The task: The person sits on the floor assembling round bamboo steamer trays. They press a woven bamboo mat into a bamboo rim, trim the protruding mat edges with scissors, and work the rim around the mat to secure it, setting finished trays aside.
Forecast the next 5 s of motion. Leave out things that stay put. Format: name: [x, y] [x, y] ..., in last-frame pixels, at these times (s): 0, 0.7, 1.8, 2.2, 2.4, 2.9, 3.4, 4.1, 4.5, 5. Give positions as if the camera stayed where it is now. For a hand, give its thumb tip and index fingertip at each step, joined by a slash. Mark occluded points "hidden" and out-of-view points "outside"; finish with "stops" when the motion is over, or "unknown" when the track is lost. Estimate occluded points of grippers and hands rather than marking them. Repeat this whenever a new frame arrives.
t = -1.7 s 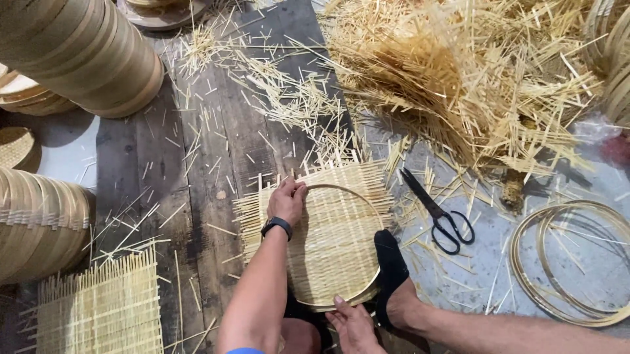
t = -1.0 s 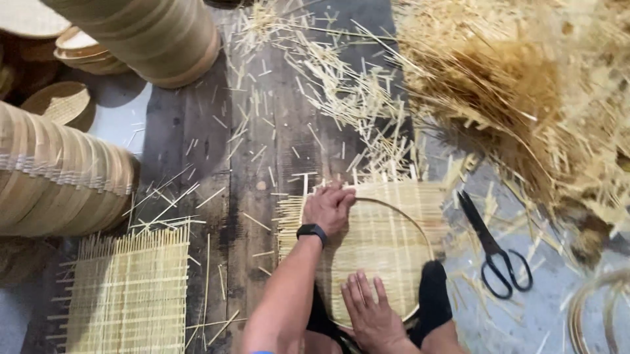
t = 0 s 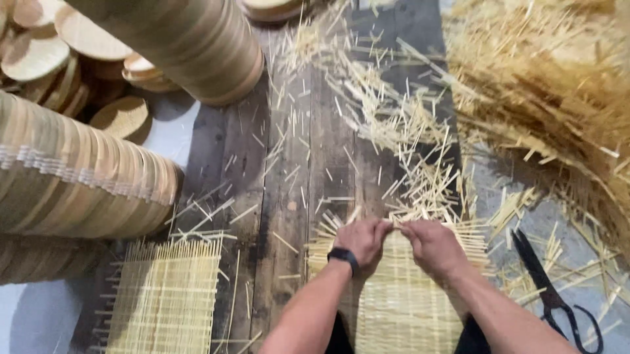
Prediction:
woven bamboo mat: [402, 290] [401, 295] [379, 256] [375, 270] [371, 278] [338, 218] [313, 238] [429, 343] [416, 351] [433, 344]
bamboo rim hoop: [404, 293] [401, 298] [379, 256] [374, 272] [371, 280] [384, 264] [369, 279] [381, 275] [378, 274] [381, 278]
round dark wooden mold with handles: hidden hidden hidden hidden hidden [385, 264] [370, 277] [382, 274] stops
black scissors: [551, 295] [551, 295] [551, 295] [551, 295] [551, 295] [551, 295] [484, 278] [475, 308] [485, 303] [453, 273]
left hand: [389, 225]/[386, 227] [385, 225]/[375, 230] [304, 229]/[305, 233] [315, 254]/[317, 250] [301, 253]/[317, 246] [311, 237]/[329, 237] [395, 279]/[351, 239] [414, 273]/[352, 245] [410, 284]/[377, 249] [416, 277]/[374, 247]
right hand: [404, 232]/[401, 234] [422, 238]/[416, 248] [604, 266]/[613, 259] [446, 287]/[454, 282] [440, 281]/[451, 285] [463, 271]/[442, 268] [485, 314]/[507, 301] [473, 330]/[498, 337] [482, 330]/[504, 339] [465, 297]/[482, 298]

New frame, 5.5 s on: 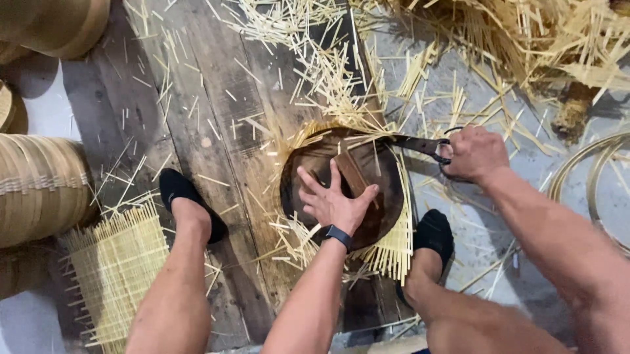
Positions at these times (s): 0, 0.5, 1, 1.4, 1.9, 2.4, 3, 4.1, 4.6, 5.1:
woven bamboo mat: [392, 248] [369, 269] [347, 270] [361, 265] [280, 244] [272, 217] [274, 181] [337, 132] [389, 133] hidden
bamboo rim hoop: [344, 189] [345, 198] [349, 199] [347, 200] [347, 202] [347, 207] [348, 206] [342, 207] [345, 204] [347, 200]
round dark wooden mold with handles: [343, 189] [343, 198] [348, 200] [346, 201] [346, 203] [346, 207] [347, 206] [342, 208] [345, 205] [347, 200]
black scissors: [421, 146] [416, 149] [411, 140] [410, 142] [403, 142] [404, 148] [386, 147] [401, 148] [413, 145] [400, 141]
left hand: [378, 189]/[334, 161] [375, 210]/[346, 167] [369, 226]/[361, 176] [378, 217]/[322, 163] [362, 235]/[346, 167] [372, 176]/[304, 187] [377, 191]/[318, 170] [362, 222]/[346, 173] [352, 229]/[366, 189] [352, 233]/[372, 197]
right hand: [445, 154]/[456, 146] [442, 157]/[457, 146] [429, 149]/[445, 137] [437, 144]/[451, 137] [427, 156]/[446, 144] [433, 160]/[451, 151] [411, 160]/[420, 137] [429, 149]/[440, 147] [434, 153]/[448, 144] [436, 144]/[439, 144]

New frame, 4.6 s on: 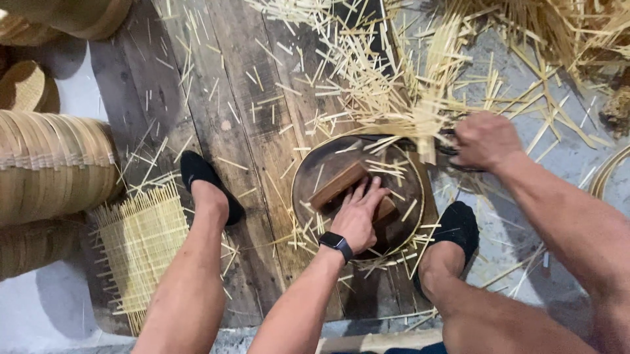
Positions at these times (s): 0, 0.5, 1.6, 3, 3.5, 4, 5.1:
bamboo rim hoop: [358, 199] [360, 194] [379, 196] [371, 211] [374, 215] [371, 208] [388, 180]
round dark wooden mold with handles: [358, 199] [360, 194] [379, 196] [371, 211] [374, 217] [369, 208] [388, 177]
black scissors: [433, 141] [418, 138] [499, 115] [538, 151] stops
woven bamboo mat: [144, 248] [144, 248] [140, 261] [226, 133] stops
left hand: [366, 227]/[381, 187] [365, 231]/[387, 195] [208, 218]/[182, 214] [343, 157]/[340, 152] [384, 151]/[377, 152] [308, 180]/[303, 183] [382, 246]/[377, 248]
right hand: [456, 150]/[471, 140] [458, 140]/[462, 139] [508, 154]/[541, 133] [434, 200]/[443, 190] [434, 197]/[438, 194] [511, 170]/[511, 162] [455, 196]/[459, 198]

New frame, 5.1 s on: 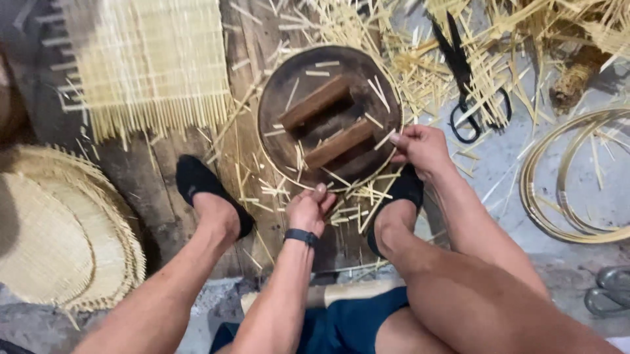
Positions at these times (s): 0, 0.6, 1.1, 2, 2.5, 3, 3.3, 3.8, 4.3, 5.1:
woven bamboo mat: hidden hidden [305, 43] outside outside stops
bamboo rim hoop: [330, 118] [311, 115] [320, 59] outside outside stops
round dark wooden mold with handles: [330, 118] [310, 114] [333, 86] [480, 147] [365, 116] [333, 145] hidden hidden hidden hidden
woven bamboo mat: [148, 59] [148, 59] [148, 59] [148, 59] [127, 47] [273, 14] [306, 86] [311, 76] [307, 69] [318, 75]
left hand: [321, 188]/[317, 190] [298, 163]/[294, 169] [272, 103]/[260, 61] outside [200, 79]/[184, 71] [244, 144]/[273, 114] [291, 182]/[308, 155] [279, 120]/[243, 95] [317, 151]/[336, 108] [324, 165]/[343, 105]
right hand: [392, 135]/[395, 138] [318, 139]/[324, 102] [316, 127]/[318, 90] [512, 163]/[518, 142] [409, 119]/[394, 114] [384, 93]/[380, 87] [402, 82]/[394, 80] [399, 83]/[402, 85] [430, 78]/[434, 75] [622, 161]/[625, 160]

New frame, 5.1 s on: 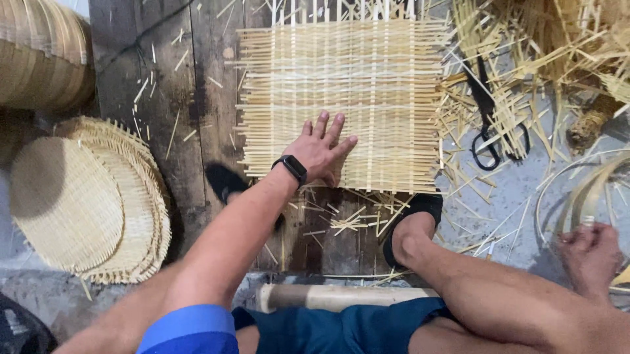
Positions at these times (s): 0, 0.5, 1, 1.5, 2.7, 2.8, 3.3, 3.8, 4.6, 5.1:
bamboo rim hoop: [596, 202] outside outside [468, 239] [367, 101] [361, 120] [354, 113] [356, 119] [357, 121] [355, 116]
thin bamboo hoop: hidden [606, 183] [594, 106] [604, 122] stops
left hand: [332, 188]/[356, 138] [330, 179]/[347, 131] [345, 166]/[346, 122] [389, 99]/[404, 142] [234, 120]/[256, 136] [246, 114]/[263, 130] [271, 104]/[269, 104] [291, 127]/[286, 118] [294, 138]/[290, 128] [291, 121]/[288, 122]
right hand: [598, 223]/[601, 223] outside outside [423, 137]/[441, 116] [500, 88]/[473, 103] [501, 90]/[472, 120] [437, 112]/[435, 104] [420, 115]/[424, 107] [421, 107]/[425, 108] [421, 104]/[426, 106]

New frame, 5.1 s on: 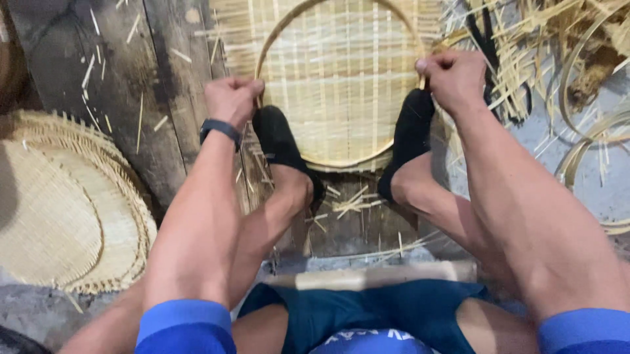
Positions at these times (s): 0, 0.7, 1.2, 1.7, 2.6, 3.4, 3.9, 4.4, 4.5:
round dark wooden mold with handles: hidden hidden hidden hidden hidden hidden [350, 102] [331, 131] [320, 131]
black scissors: [489, 61] [489, 61] [489, 61] [489, 61] [489, 61] [489, 61] [489, 61] [463, 108] [462, 109]
woven bamboo mat: [337, 79] [363, 44] [364, 58] [368, 84] [344, 114] [354, 118] [280, 44] [263, 132] [253, 118]
bamboo rim hoop: [342, 79] [368, 64] [356, 87] [361, 104] [340, 112] [332, 116] [350, 102] [331, 131] [320, 131]
left hand: [262, 86]/[258, 88] outside outside/[336, 9] [341, 1]/[328, 23] [261, 60]/[258, 62] [231, 91]/[256, 92] [233, 80]/[256, 90] [374, 125]/[311, 95] [361, 137]/[317, 88]
right hand: [422, 63]/[427, 65] [339, 150]/[330, 101] outside outside [420, 46]/[423, 28] [408, 97]/[412, 100] [459, 87]/[439, 83] [445, 151]/[479, 135] [449, 150]/[489, 128]

